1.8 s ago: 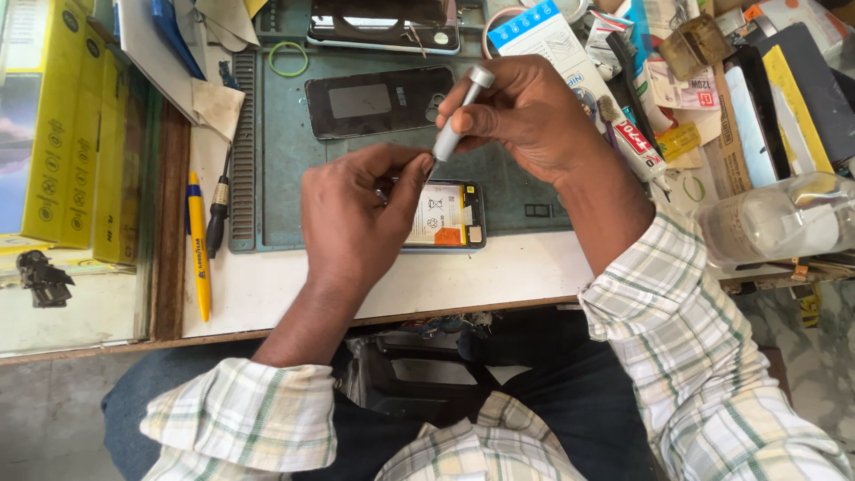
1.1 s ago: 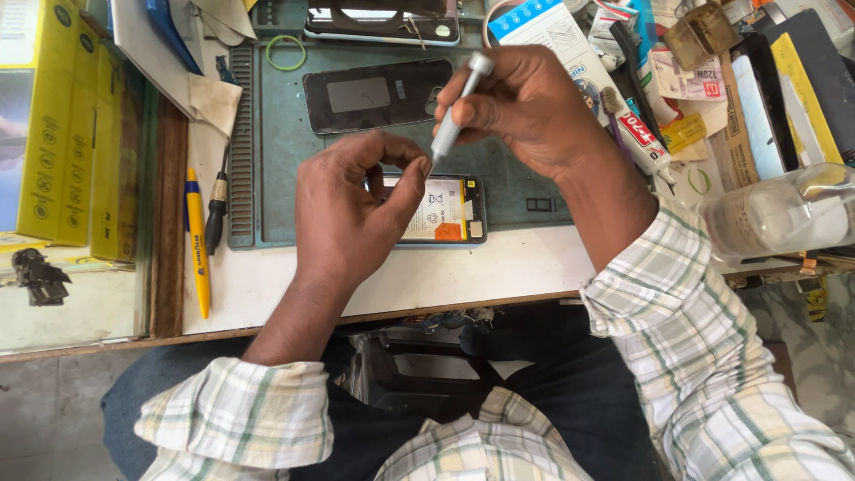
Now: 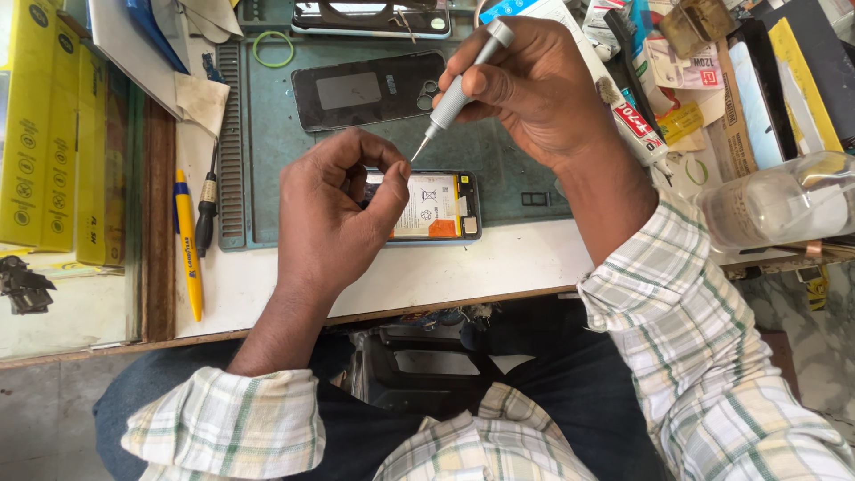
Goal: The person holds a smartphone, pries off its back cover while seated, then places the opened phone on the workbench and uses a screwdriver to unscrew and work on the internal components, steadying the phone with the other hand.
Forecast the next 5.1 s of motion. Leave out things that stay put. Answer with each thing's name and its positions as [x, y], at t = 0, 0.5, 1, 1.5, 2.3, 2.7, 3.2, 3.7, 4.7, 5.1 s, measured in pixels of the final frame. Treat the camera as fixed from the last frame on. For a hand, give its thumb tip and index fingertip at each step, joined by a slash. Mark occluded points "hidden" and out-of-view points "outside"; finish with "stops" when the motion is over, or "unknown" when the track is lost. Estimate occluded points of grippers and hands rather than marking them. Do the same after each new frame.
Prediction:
silver precision screwdriver: [457, 94] [472, 78] [474, 75] [464, 87] [451, 113] [450, 107] [457, 103] [502, 89] [484, 132] [474, 126]
left hand: [396, 171]/[394, 176] [392, 158]/[386, 172] [384, 164]/[390, 154] [393, 159]/[403, 155] [386, 157]/[397, 155] [386, 155]/[397, 146] [389, 159]/[399, 142] [426, 243]/[427, 239] [440, 291]/[429, 277] [439, 290]/[431, 274]
right hand: [469, 81]/[460, 72] [487, 60]/[475, 52] [490, 60]/[475, 51] [481, 78]/[469, 66] [471, 121]/[463, 96] [472, 114]/[463, 88] [476, 109]/[468, 78] [497, 98]/[500, 63] [480, 148]/[484, 123] [469, 150]/[461, 101]

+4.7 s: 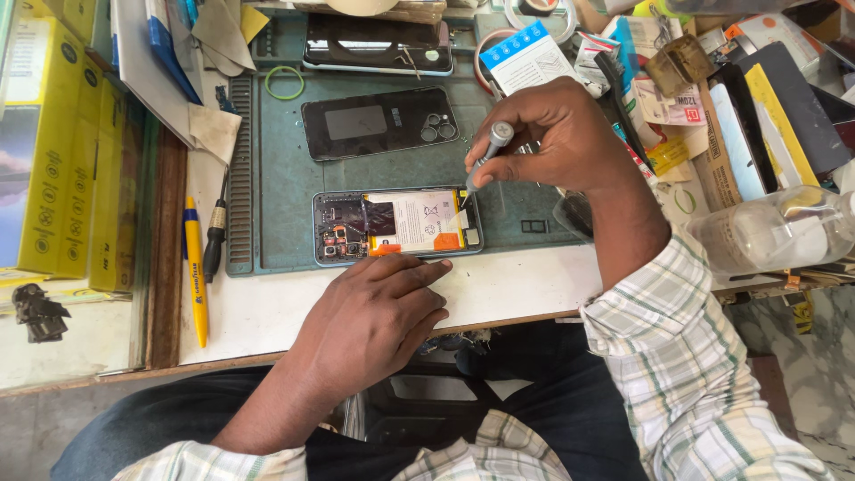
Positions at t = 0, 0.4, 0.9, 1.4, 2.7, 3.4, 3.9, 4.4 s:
silver precision screwdriver: [485, 163] [476, 158] [482, 162] [475, 160] [473, 167] [470, 166] [468, 171] [481, 153]
left hand: [441, 316]/[430, 302] [441, 316]/[433, 300] [439, 313]/[434, 296] [437, 312]/[432, 298] [427, 312]/[431, 297] [433, 311]/[424, 299] [429, 301]/[426, 291] [411, 247]/[407, 264]
right hand: [481, 178]/[485, 155] [471, 180]/[464, 134] [468, 192]/[446, 130] [463, 191]/[436, 124] [459, 197]/[438, 137] [461, 193]/[432, 140] [457, 202]/[430, 140] [466, 184]/[451, 115]

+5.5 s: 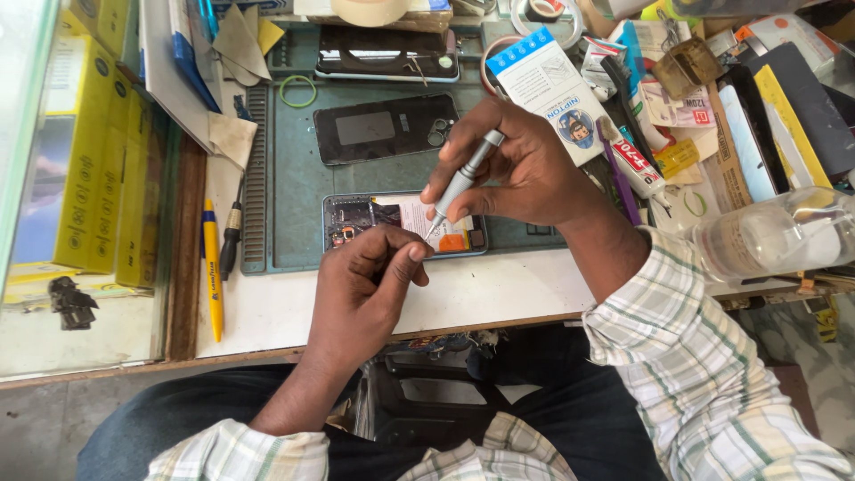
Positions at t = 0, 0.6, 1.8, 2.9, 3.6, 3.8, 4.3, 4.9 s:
silver precision screwdriver: [461, 183] [498, 149] [494, 151] [463, 200] [460, 196] [459, 196] [472, 169] [490, 145]
left hand: [419, 249]/[425, 259] [462, 294]/[456, 256] [464, 303]/[456, 252] [449, 270]/[443, 250] [436, 253]/[435, 263] [434, 247]/[432, 259] [423, 242]/[419, 211] [453, 282]/[442, 253]
right hand: [456, 211]/[456, 157] [480, 161]/[478, 121] [473, 171]/[467, 133] [462, 224]/[447, 184] [460, 217]/[450, 178] [460, 218]/[453, 184] [467, 191]/[451, 138] [469, 168]/[463, 114]

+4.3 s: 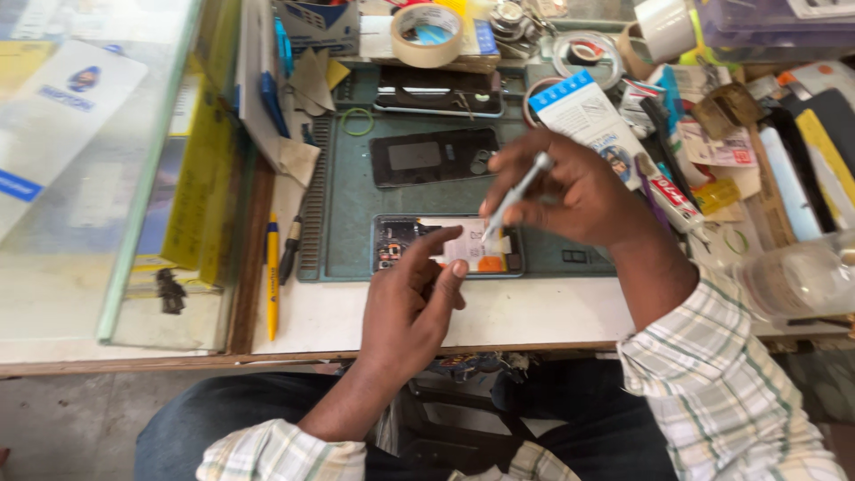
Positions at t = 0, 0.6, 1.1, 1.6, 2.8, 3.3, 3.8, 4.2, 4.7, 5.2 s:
silver precision screwdriver: [513, 196] [530, 175] [526, 178] stops
left hand: [463, 262]/[460, 233] [488, 303]/[478, 275] stops
right hand: [507, 216]/[496, 167] [509, 195]/[506, 146] [507, 198]/[499, 150] [522, 205]/[498, 157] [513, 208]/[502, 159] [515, 206]/[500, 157] [514, 216]/[501, 159] [520, 214]/[497, 153] [516, 209]/[502, 160] [515, 212]/[502, 151]

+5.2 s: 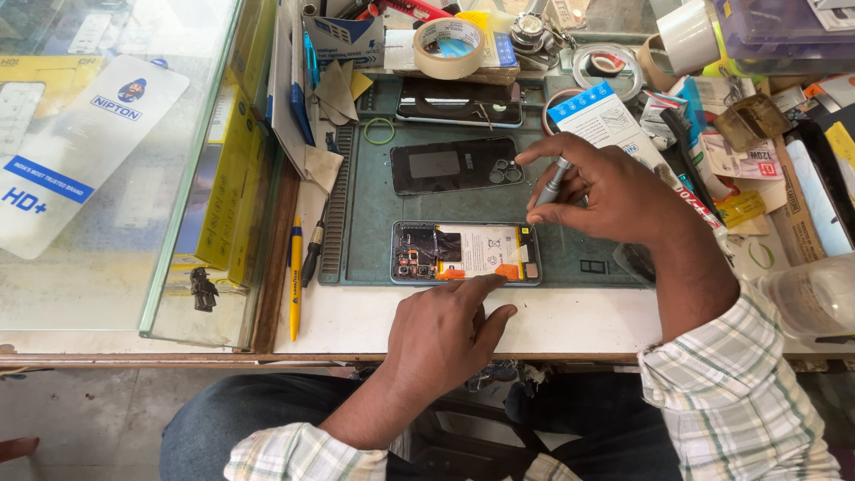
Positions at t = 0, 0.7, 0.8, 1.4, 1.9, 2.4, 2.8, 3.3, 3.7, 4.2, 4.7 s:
silver precision screwdriver: [549, 192] [573, 164] [587, 150] [582, 182] [580, 183] [524, 231] [515, 238] [519, 224] stops
left hand: [507, 311]/[496, 280] [506, 315]/[495, 282] [505, 314]/[494, 282] [505, 313]/[494, 282] [504, 313]/[493, 281] [510, 307]/[503, 281] [509, 302]/[503, 291] [493, 287]/[489, 285] [485, 271]/[484, 285] [478, 270]/[483, 274] [485, 278]/[489, 278]
right hand: [533, 221]/[520, 161] [555, 187]/[555, 112] [561, 167]/[575, 93] [562, 205]/[550, 154] [557, 205]/[548, 153] [517, 253]/[498, 199] [510, 263]/[492, 213] [513, 246]/[510, 193] [517, 233]/[529, 186] [516, 231]/[534, 185] [514, 240]/[526, 194]

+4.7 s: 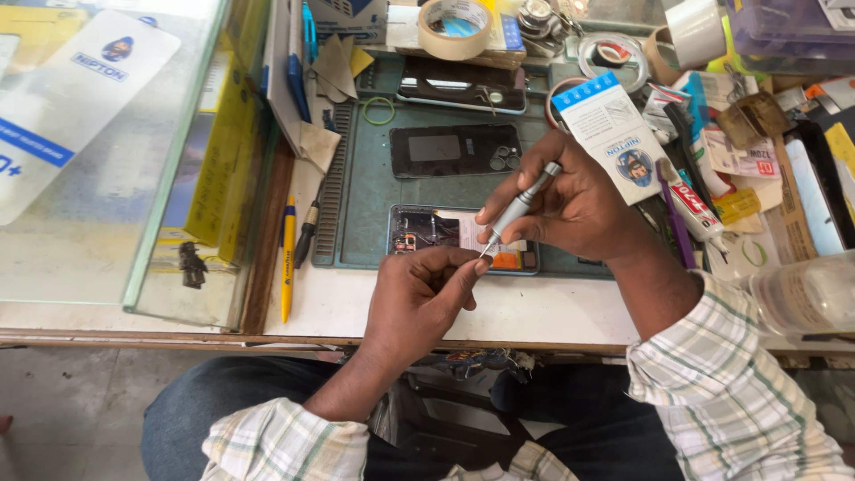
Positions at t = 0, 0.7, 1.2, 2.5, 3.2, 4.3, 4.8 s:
silver precision screwdriver: [516, 208] [553, 214] [557, 192] [535, 201] stops
opened smartphone with exposed battery: [462, 238] [462, 238] [457, 232] [451, 223] stops
left hand: [482, 266]/[486, 266] [495, 294]/[491, 273] [476, 265]/[467, 264] [473, 267]/[466, 255] stops
right hand: [514, 228]/[528, 181] [535, 249]/[530, 199] [536, 217]/[538, 168] [540, 216]/[512, 162] [529, 218]/[512, 175] [529, 223]/[523, 166] [513, 216]/[500, 155]

